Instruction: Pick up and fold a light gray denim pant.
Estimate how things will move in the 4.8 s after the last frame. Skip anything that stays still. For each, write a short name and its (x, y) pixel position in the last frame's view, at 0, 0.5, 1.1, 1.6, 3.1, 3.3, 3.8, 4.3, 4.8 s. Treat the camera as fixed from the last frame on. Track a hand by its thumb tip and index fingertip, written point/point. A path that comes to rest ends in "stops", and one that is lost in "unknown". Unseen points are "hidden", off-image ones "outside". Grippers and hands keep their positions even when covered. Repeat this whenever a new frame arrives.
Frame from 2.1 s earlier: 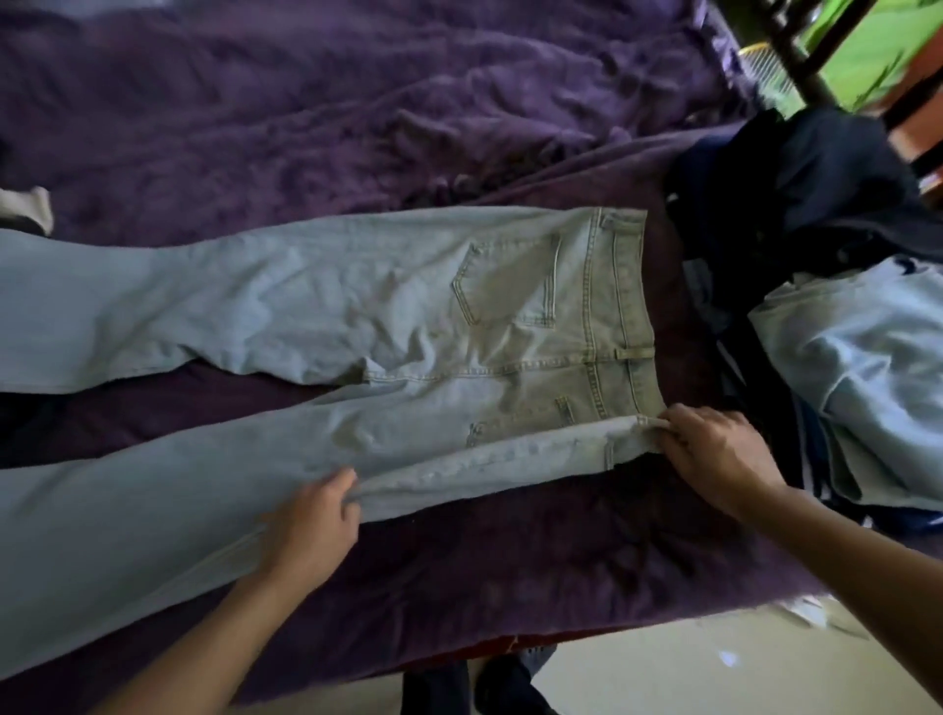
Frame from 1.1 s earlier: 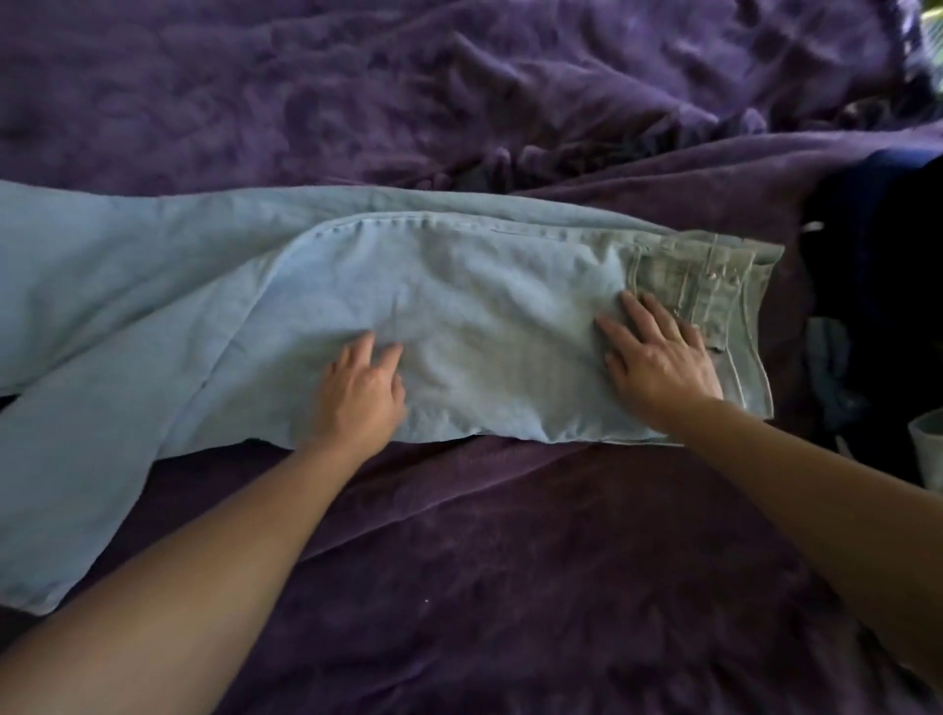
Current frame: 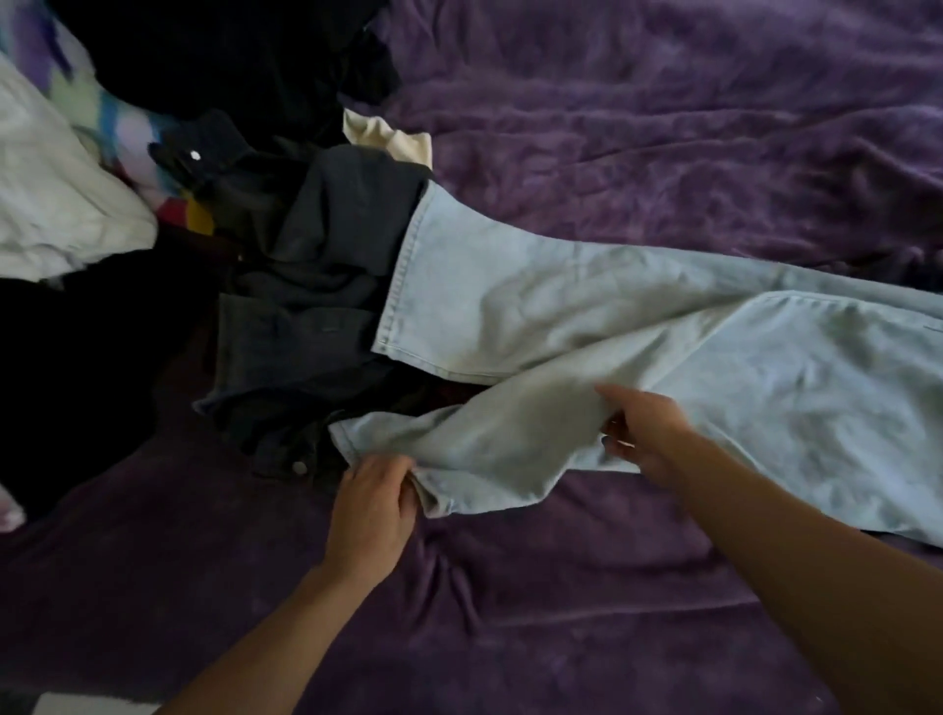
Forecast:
light gray denim pants: (737, 383) (663, 368) (741, 334) (888, 408) (796, 377) (779, 377) (784, 358) (677, 344) (657, 345)
left hand: (404, 495)/(411, 482) (370, 222)/(362, 232) (493, 243)/(475, 205) (784, 433)/(741, 380) (696, 424)/(679, 405) (738, 449)/(756, 394) (709, 424)/(718, 409) (522, 352)/(514, 348) (617, 331)/(587, 285)
right hand: (589, 386)/(597, 399) (581, 208)/(576, 219) (582, 301)/(595, 291) (859, 477)/(865, 456) (789, 425)/(785, 396) outside (917, 351)/outside (670, 350)/(663, 316) (694, 336)/(742, 307)

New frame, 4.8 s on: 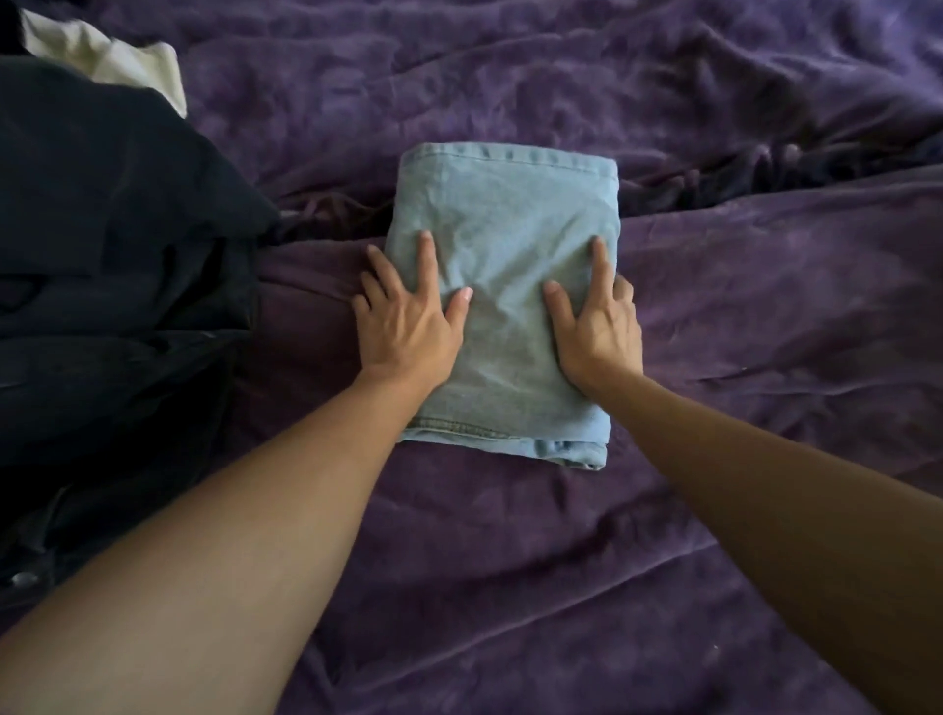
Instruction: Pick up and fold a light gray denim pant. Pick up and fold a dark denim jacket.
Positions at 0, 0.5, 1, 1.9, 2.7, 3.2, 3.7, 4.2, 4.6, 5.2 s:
light gray denim pants: (504, 302) (678, 534) outside hidden hidden hidden hidden hidden hidden hidden
dark denim jacket: (118, 280) (118, 280) (118, 280) (118, 280) (118, 280) (118, 280) (118, 280) (118, 280) (118, 280) (201, 313)
left hand: (462, 289)/(416, 235) (576, 466)/(535, 397) outside outside outside unknown
right hand: (549, 282)/(598, 237) (678, 479)/(736, 420) outside outside outside unknown

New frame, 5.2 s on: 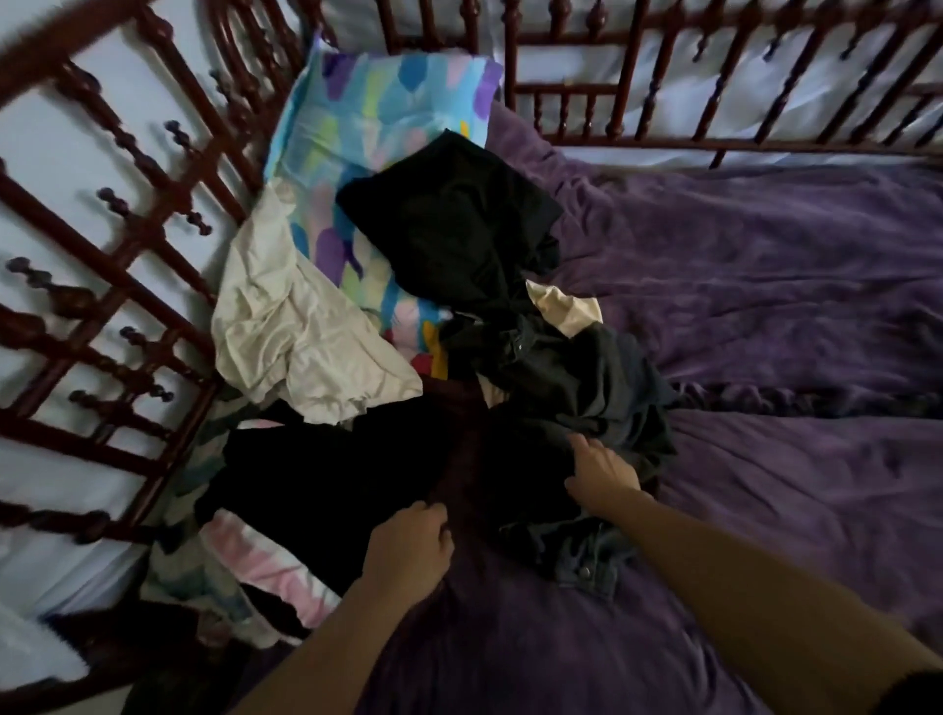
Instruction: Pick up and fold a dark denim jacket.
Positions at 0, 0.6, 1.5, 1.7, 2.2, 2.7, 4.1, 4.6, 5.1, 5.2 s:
dark denim jacket: (575, 435) (568, 443) (580, 472) (580, 481) (556, 474) (558, 494) hidden hidden hidden hidden
left hand: (449, 521)/(447, 519) (522, 378)/(529, 360) (526, 440)/(528, 385) (523, 468)/(524, 463) (461, 416)/(432, 445) (481, 447)/(501, 427) unknown
right hand: (566, 478)/(569, 445) (619, 570)/(622, 568) (641, 686)/(638, 674) (678, 656)/(669, 636) (581, 517)/(581, 500) (655, 603)/(644, 574) unknown

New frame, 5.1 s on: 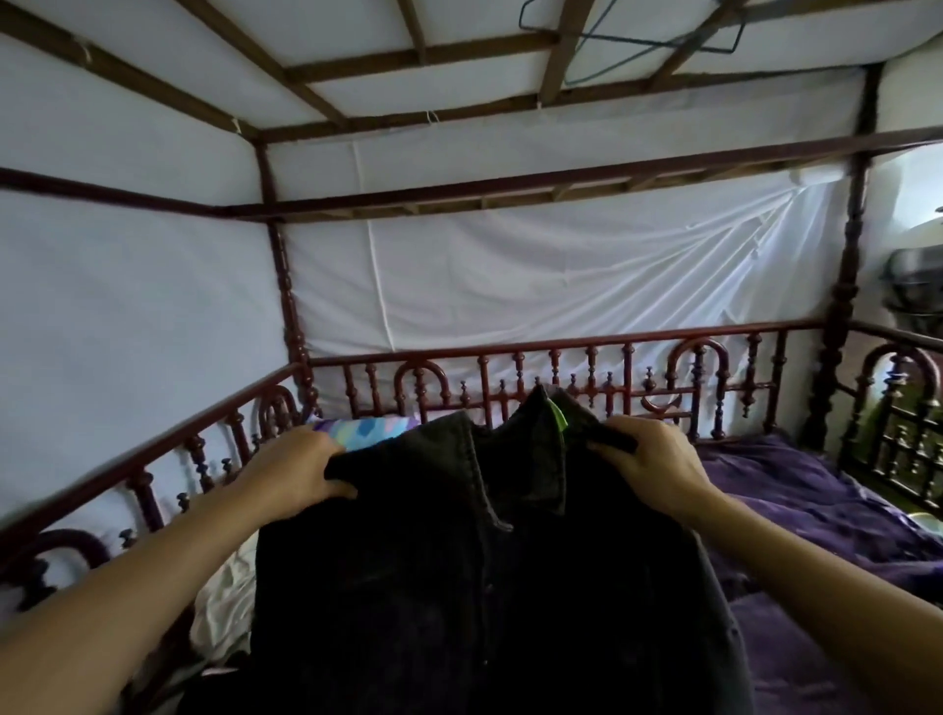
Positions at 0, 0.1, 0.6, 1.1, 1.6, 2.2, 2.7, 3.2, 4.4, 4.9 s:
dark denim jacket: (494, 582) (494, 590) (526, 517) (679, 552) (848, 671) (786, 697) outside outside outside (791, 712)
left hand: (362, 494)/(342, 473) (345, 456)/(325, 461) (373, 343)/(370, 349) (637, 410)/(642, 410) (830, 525)/(829, 523) (658, 622)/(645, 619) (600, 607)/(592, 606) outside outside outside
right hand: (591, 446)/(589, 445) (569, 445)/(572, 447) (616, 418)/(616, 431) (844, 560)/(859, 566) outside (865, 662)/(860, 653) (806, 662)/(795, 628) outside outside outside

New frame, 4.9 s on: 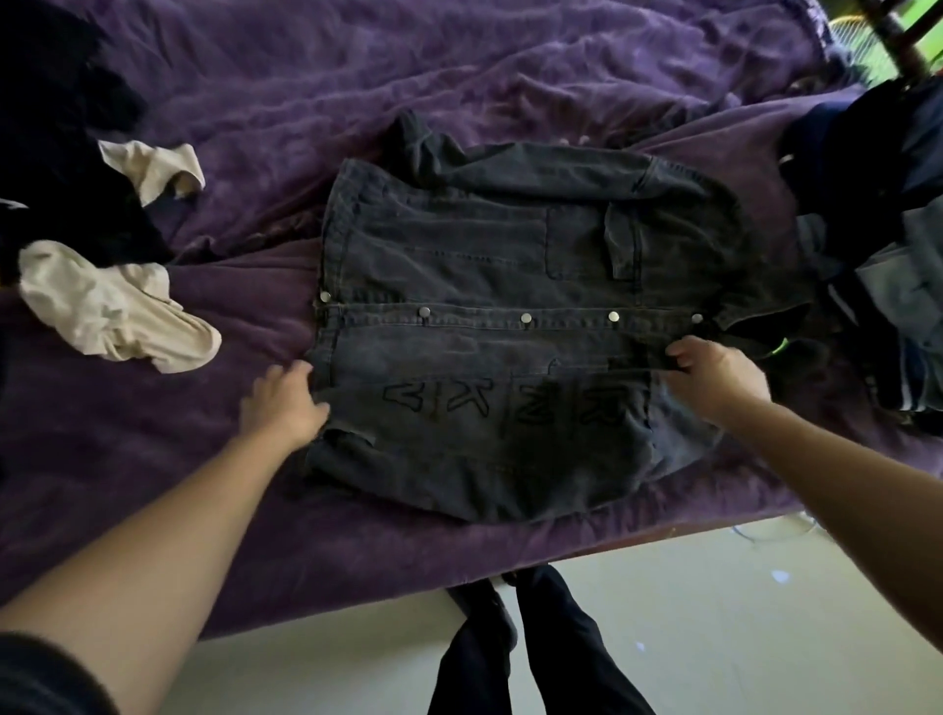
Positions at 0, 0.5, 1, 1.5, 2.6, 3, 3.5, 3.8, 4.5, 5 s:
dark denim jacket: (538, 332) (546, 319) (545, 287) (549, 291) (523, 304) (516, 315) (516, 310) (521, 379) (533, 404) (538, 400)
left hand: (325, 405)/(306, 372) (445, 327)/(435, 316) (445, 145)/(417, 109) (420, 165)/(410, 163) (332, 239)/(336, 231) (427, 216)/(428, 160) (389, 234)/(392, 213) (354, 394)/(379, 354) (594, 436)/(594, 399) (538, 455)/(529, 439)
right hand: (665, 375)/(666, 353) (641, 271)/(643, 251) (589, 176)/(582, 167) (625, 271)/(614, 251) (615, 201)/(623, 195) (542, 204)/(558, 177) (592, 232)/(595, 226) (610, 391)/(612, 374) (733, 406)/(775, 404) (714, 347)/(752, 308)

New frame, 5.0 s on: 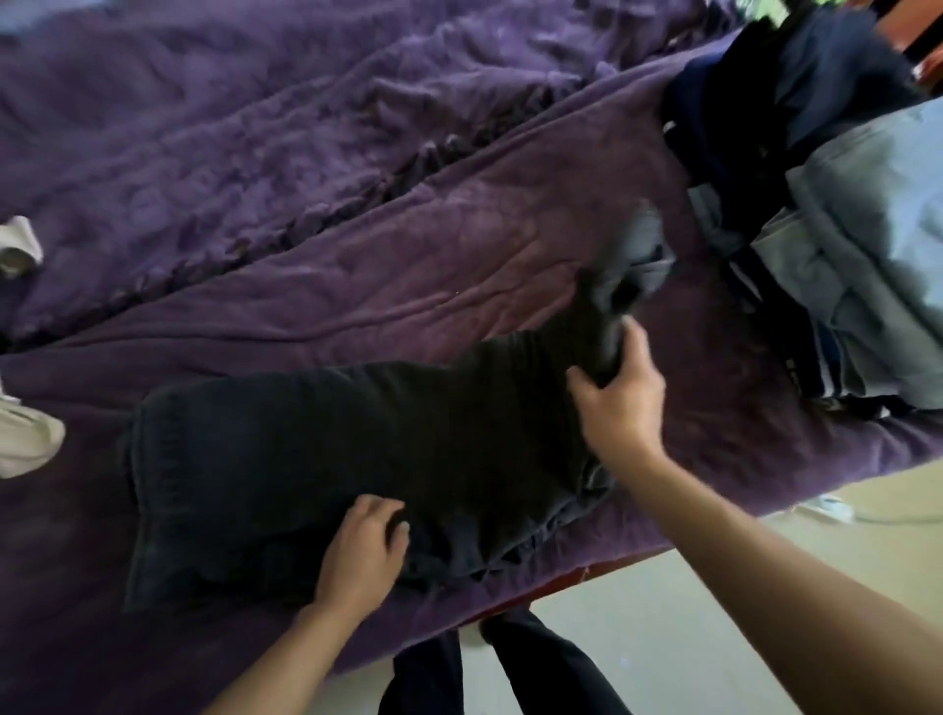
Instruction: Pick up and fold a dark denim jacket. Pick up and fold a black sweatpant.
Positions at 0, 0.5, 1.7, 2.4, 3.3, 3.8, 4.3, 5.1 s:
dark denim jacket: (390, 457) (351, 471) (214, 486) (239, 480) (370, 590) outside outside outside
left hand: (407, 516)/(403, 496) (416, 471)/(435, 422) (43, 533)/(64, 522) (207, 453)/(183, 409) (321, 519)/(266, 443) outside/(796, 259) outside outside
right hand: (573, 369)/(609, 318) (492, 470)/(475, 442) (149, 494)/(165, 416) (264, 473)/(299, 415) (408, 540)/(471, 450) outside outside outside

